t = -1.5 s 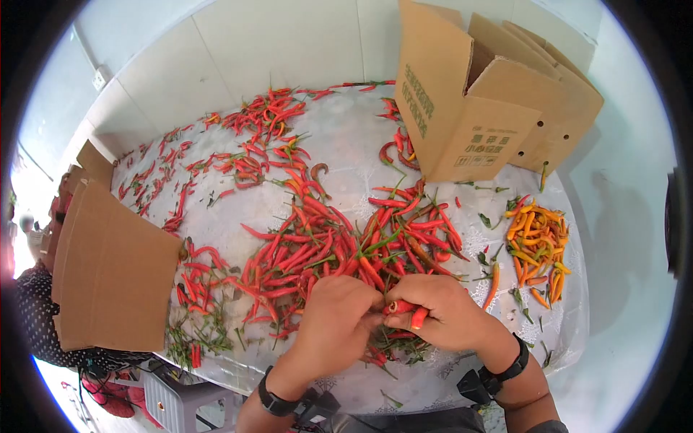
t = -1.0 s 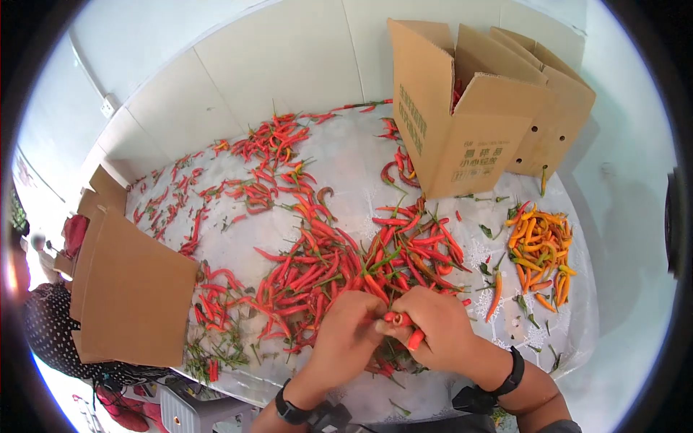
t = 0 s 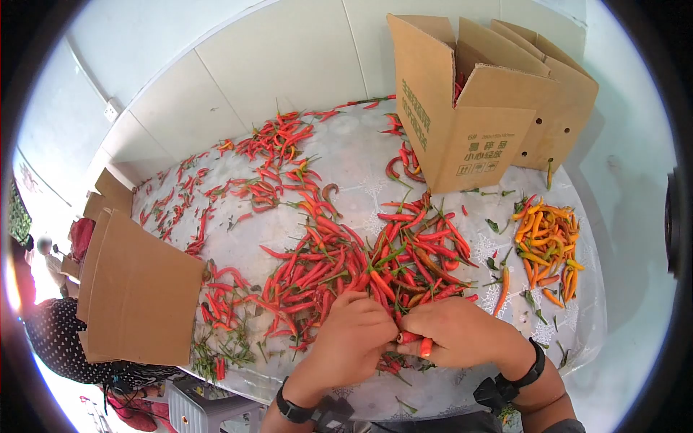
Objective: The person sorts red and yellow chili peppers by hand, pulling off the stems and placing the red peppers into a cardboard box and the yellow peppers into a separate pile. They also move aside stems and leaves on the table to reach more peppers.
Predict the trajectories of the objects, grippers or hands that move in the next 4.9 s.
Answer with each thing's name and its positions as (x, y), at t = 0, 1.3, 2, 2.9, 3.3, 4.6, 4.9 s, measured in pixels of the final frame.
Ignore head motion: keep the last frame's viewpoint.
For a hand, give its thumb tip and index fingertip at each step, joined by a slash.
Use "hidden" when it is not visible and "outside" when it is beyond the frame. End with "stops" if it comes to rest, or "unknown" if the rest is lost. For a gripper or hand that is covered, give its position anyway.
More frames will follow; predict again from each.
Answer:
bunch of red chili peppers: (417, 342) (423, 309) (455, 277) (412, 335) (407, 350) (426, 305) (419, 326)
left hand: (380, 344)/(389, 339) (387, 324)/(391, 315) (367, 307)/(350, 301) (379, 330)/(380, 312) (387, 349)/(380, 337) (387, 324)/(383, 312) (383, 332)/(377, 324)
right hand: (415, 350)/(417, 337) (401, 339)/(413, 311) (452, 245)/(439, 258) (402, 331)/(403, 305) (402, 347)/(397, 334) (395, 340)/(406, 313) (393, 347)/(396, 326)

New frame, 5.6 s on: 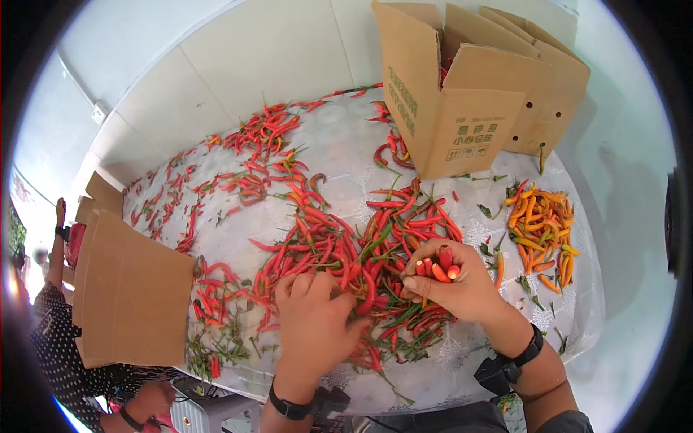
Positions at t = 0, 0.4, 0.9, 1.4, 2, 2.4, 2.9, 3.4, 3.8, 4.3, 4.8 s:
bunch of red chili peppers: (439, 267) (415, 304) (423, 297) (454, 244) (455, 245) (444, 256) (445, 252) (423, 303) (418, 317) (422, 311) (425, 297)
short red chili pepper: hidden (376, 309) (365, 308) (261, 426) hidden hidden hidden hidden hidden hidden hidden
few red chilies with green stems: hidden hidden hidden hidden hidden (350, 278) (346, 280) (395, 315) (378, 349) (393, 319) hidden
left hand: (360, 322)/(352, 304) (371, 325)/(366, 309) (360, 327)/(353, 305) (267, 430)/(255, 424) (387, 262)/(383, 246) (341, 266)/(340, 259) (336, 271)/(327, 259) (387, 315)/(383, 304) (385, 324)/(379, 321) (392, 325)/(388, 317) (379, 318)/(380, 320)
right hand: (408, 285)/(412, 272) (399, 305)/(397, 291) (391, 312)/(402, 292) (425, 252)/(436, 244) (429, 248)/(433, 245) (415, 262)/(418, 261) (413, 264)/(420, 256) (390, 335)/(398, 310) (390, 344)/(396, 328) (397, 337)/(411, 316) (398, 328)/(402, 312)

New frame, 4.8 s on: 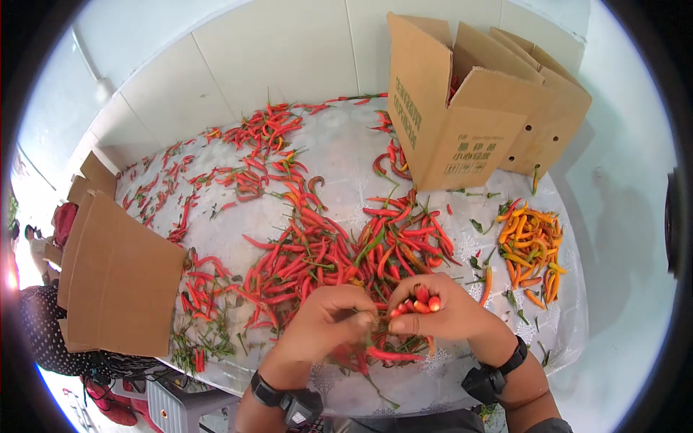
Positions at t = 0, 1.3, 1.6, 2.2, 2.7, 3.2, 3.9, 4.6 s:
bunch of red chili peppers: (418, 303) (450, 291) hidden hidden hidden hidden hidden hidden
left hand: (373, 320)/(374, 322) (378, 328)/(379, 324) (435, 395)/(428, 390) (399, 365)/(404, 361) (337, 303)/(331, 289) (319, 287)/(319, 278) (312, 279)/(310, 273) (328, 295)/(328, 277)
right hand: (391, 331)/(394, 316) (411, 316)/(411, 296) (606, 53)/(619, 48) (486, 43)/(496, 33) (398, 281)/(386, 267) (382, 274)/(376, 263) (367, 272)/(379, 262) (373, 304)/(370, 296)

